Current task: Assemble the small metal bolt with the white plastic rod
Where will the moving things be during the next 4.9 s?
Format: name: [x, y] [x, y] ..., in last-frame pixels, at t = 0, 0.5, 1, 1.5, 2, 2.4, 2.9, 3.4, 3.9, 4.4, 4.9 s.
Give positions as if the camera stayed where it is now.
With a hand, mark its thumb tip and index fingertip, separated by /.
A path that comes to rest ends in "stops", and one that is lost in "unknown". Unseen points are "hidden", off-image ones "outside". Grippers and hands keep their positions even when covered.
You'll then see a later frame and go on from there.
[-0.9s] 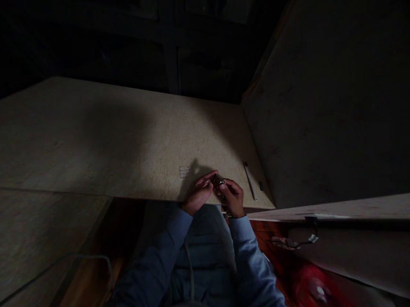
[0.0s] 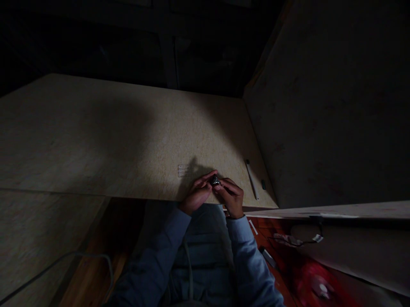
metal razor handle: [217, 183] [217, 183] [216, 184] [217, 183] [220, 182] [220, 183] [240, 192] [251, 194] [252, 185] [241, 170] [241, 178]
dark razor cartridge: [214, 179] [214, 179] [214, 179] [214, 179] [214, 178] [212, 177] [241, 176] [248, 176] [245, 169] [238, 165] [238, 165]
left hand: [213, 185]/[215, 173] [216, 186]/[216, 174] [213, 184]/[214, 174] [212, 184]/[214, 173] [205, 177]/[210, 175] [208, 178]/[210, 172] stops
right hand: [216, 187]/[215, 184] [215, 187]/[214, 183] [215, 187]/[214, 184] [216, 186]/[214, 185] [218, 185]/[217, 184] [216, 185]/[214, 179] [242, 185]/[239, 179] [253, 184]/[251, 181] [247, 174]/[248, 173] [239, 170]/[239, 168] [254, 187]/[256, 187]

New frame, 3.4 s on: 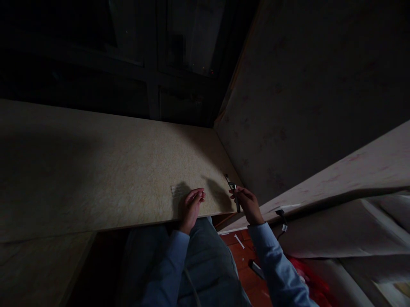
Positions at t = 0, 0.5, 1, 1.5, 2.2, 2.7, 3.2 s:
metal razor handle: [236, 198] [234, 193] [224, 184] [225, 189] stops
dark razor cartridge: [232, 184] [227, 181] [221, 179] stops
left hand: [202, 192]/[202, 190] [203, 193]/[203, 191] [203, 193]/[203, 191] [203, 193]/[204, 191] [205, 195]/[205, 193] [176, 198]/[171, 180] [183, 196]/[181, 180]
right hand: [236, 190]/[234, 189] [230, 185]/[230, 185] [222, 184]/[222, 182] [236, 196]/[237, 196] [235, 196]/[234, 197] [237, 199]/[236, 196] [240, 201]/[239, 197]

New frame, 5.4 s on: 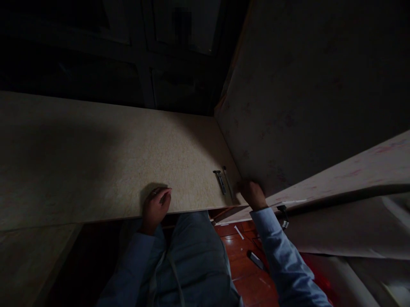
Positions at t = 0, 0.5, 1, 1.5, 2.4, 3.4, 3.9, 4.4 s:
right hand: [240, 186]/[240, 188] [239, 191]/[237, 188] [223, 199]/[219, 193] [182, 196]/[178, 195] [183, 198]/[182, 195] [185, 197]/[183, 195] [183, 198]/[182, 196] [182, 199]/[180, 199]

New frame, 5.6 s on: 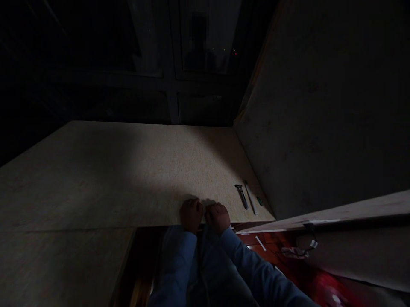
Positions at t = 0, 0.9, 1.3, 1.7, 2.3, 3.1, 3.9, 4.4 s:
metal razor handle: [242, 197] [242, 197] [242, 197] [242, 197] [241, 193] [236, 206] [221, 211] [198, 214]
dark razor cartridge: [238, 186] [238, 186] [238, 186] [238, 186] [238, 186] [240, 193] [223, 201] [198, 203]
left hand: [198, 202]/[199, 201] [199, 204]/[201, 202] [199, 206]/[202, 205] [199, 205]/[201, 204] [199, 203]/[200, 202] [198, 203]/[199, 201] [211, 205]/[211, 207] [197, 208]/[199, 211]
right hand: [208, 210]/[207, 210] [209, 210]/[208, 207] [209, 211]/[206, 207] [221, 215]/[214, 209] [245, 196]/[242, 197] [237, 207]/[238, 207] [220, 218]/[223, 216] [199, 224]/[202, 223]

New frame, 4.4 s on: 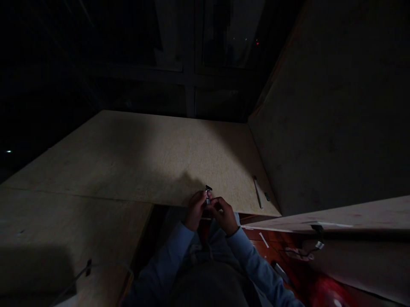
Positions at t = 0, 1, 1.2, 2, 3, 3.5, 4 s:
metal razor handle: [208, 199] [194, 208] [194, 209] [206, 205] [196, 191] [188, 182] [189, 182]
dark razor cartridge: [209, 188] [202, 198] [203, 197] [210, 199] [198, 185] [190, 177] [191, 177]
left hand: [208, 192]/[209, 196] [196, 197]/[200, 206] [198, 198]/[202, 206] [207, 199]/[206, 208] [200, 194]/[200, 191] [192, 184]/[192, 182] [191, 182]/[190, 179]
right hand: [208, 207]/[211, 207] [203, 205]/[202, 195] [205, 205]/[204, 194] [213, 206]/[209, 195] unknown

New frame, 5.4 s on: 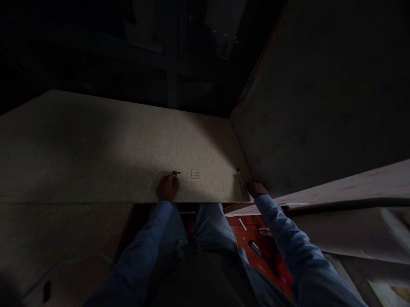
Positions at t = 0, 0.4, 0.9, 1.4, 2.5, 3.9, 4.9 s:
razor cartridge with green strip: hidden [240, 176] [199, 169] [195, 175] stops
thin white rod with dark tip: [241, 182] [241, 182] [241, 182] [241, 182] [241, 182] [241, 182] [228, 180]

